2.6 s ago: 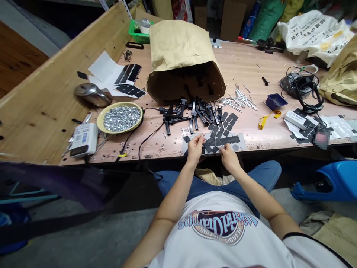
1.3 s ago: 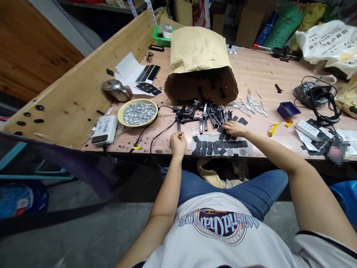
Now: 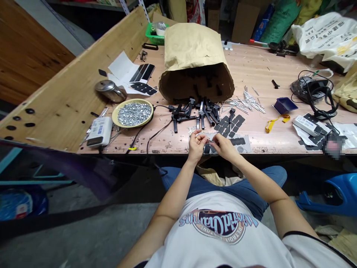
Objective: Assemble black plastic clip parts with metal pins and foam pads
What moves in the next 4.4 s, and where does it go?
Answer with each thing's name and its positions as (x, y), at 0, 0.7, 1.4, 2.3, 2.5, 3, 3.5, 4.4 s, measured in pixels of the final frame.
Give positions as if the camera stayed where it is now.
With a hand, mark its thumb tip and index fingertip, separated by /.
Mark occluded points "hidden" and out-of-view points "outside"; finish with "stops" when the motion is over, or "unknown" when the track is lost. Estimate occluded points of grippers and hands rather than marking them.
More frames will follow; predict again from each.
black plastic clip with metal pin: (211, 141) (228, 149) (241, 145) (228, 143) (218, 143) (214, 142) (217, 145) (219, 147)
left hand: (208, 136)/(201, 131) (215, 140)/(210, 132) (184, 129)/(186, 128) (191, 130)/(190, 129) (205, 133)/(203, 132) (211, 136)/(210, 137) (216, 139)/(215, 141) (219, 143)/(219, 145)
right hand: (210, 142)/(211, 144) (232, 150)/(228, 148) (240, 147)/(236, 143) (228, 147)/(224, 142) (218, 147)/(213, 142) (216, 147)/(211, 143) (216, 144)/(215, 150) (215, 147)/(220, 156)

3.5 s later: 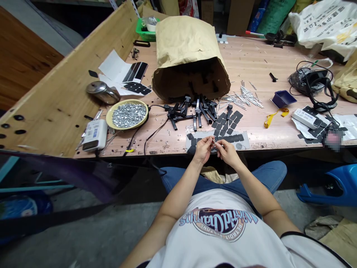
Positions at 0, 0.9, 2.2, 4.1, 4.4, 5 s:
black plastic clip with metal pin: (215, 143) (218, 145) (227, 146) hidden hidden hidden
left hand: (214, 137)/(213, 139) (217, 141)/(217, 143) (215, 137)/(217, 137) (196, 140)/(198, 140) (197, 143)/(199, 141) (198, 138)/(200, 138)
right hand: (214, 142)/(213, 148) (214, 145)/(219, 154) (234, 147)/(230, 145) (267, 101)/(265, 102) (265, 99)/(263, 100) (213, 137)/(213, 140)

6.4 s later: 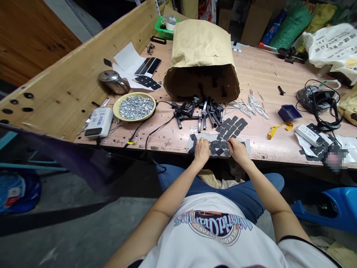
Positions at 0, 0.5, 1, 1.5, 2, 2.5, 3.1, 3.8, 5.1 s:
black plastic clip with metal pin: (228, 144) (220, 147) (219, 149) (220, 150) (221, 153) (221, 154) (221, 154) (242, 150) hidden
left hand: (207, 144)/(209, 145) (210, 139)/(208, 141) (216, 144)/(215, 144) (217, 145)/(216, 148) (218, 150)/(218, 153) (219, 151)/(218, 154) (221, 152)/(220, 154) (214, 145)/(216, 142) (202, 122)/(200, 117)
right hand: (226, 142)/(224, 143) (220, 148)/(217, 149) (218, 149)/(218, 152) (220, 150)/(219, 154) (220, 153)/(221, 156) (220, 154)/(220, 157) (220, 155)/(220, 156) (236, 154)/(232, 150) (215, 173)/(212, 170)

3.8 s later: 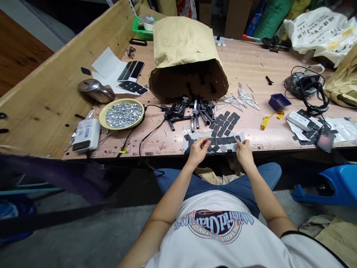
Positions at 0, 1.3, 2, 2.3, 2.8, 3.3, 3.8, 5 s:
bunch of black plastic clips: (201, 117) (201, 117) (194, 123) (204, 127) (195, 130) (192, 128) (189, 127) (205, 133)
left hand: (209, 141)/(211, 139) (195, 121)/(192, 116) (200, 119)/(196, 119) (206, 130)/(204, 125) (204, 128)/(201, 128) (198, 125)/(195, 126) (197, 126)/(191, 126) (214, 137)/(207, 129)
right hand: (233, 148)/(228, 145) (214, 170)/(211, 167) (206, 120)/(209, 119) (210, 123)/(212, 126) (212, 119)/(212, 119) (202, 132)/(204, 133) (212, 118)/(212, 119) (222, 117)/(221, 120)

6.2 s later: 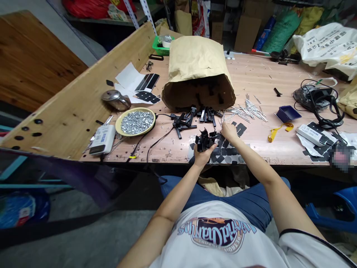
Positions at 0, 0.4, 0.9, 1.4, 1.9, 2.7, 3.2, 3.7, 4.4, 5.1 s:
bunch of black plastic clips: (205, 141) (207, 140) (214, 143) (215, 144) (211, 142) (211, 138) (208, 132) (215, 135) (223, 140) (220, 134)
thin metal pin: (221, 122) (224, 124) (225, 133) hidden hidden hidden hidden hidden hidden hidden
left hand: (217, 143)/(210, 139) (218, 144)/(211, 139) (219, 148)/(213, 138) (221, 147)/(214, 138) (220, 143)/(213, 136) (219, 140)/(211, 131) (219, 136)/(212, 132) (223, 137)/(216, 130) (227, 144)/(223, 134) (225, 136)/(217, 129)
right hand: (224, 130)/(222, 128) (227, 127)/(225, 127) (226, 131)/(227, 136) (216, 128)/(217, 127) (227, 126)/(225, 128) (218, 141)/(216, 134) (234, 117)/(233, 117) (239, 120)/(236, 121) (226, 135)/(225, 138) (251, 120)/(249, 121)

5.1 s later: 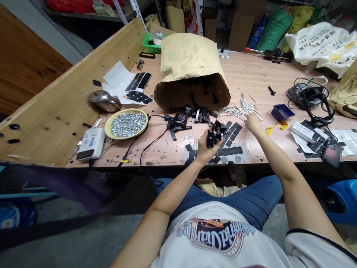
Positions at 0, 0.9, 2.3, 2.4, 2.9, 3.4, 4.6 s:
left hand: (220, 136)/(212, 129) (223, 132)/(215, 125) (222, 140)/(218, 128) (222, 140)/(218, 129) (221, 142)/(218, 130) (222, 143)/(218, 132) (229, 121)/(224, 123)
right hand: (246, 119)/(245, 119) (245, 129)/(244, 127) (221, 152)/(213, 151) (220, 152)/(214, 151) (223, 152)/(215, 152) (220, 154)/(212, 154) (225, 136)/(221, 137)

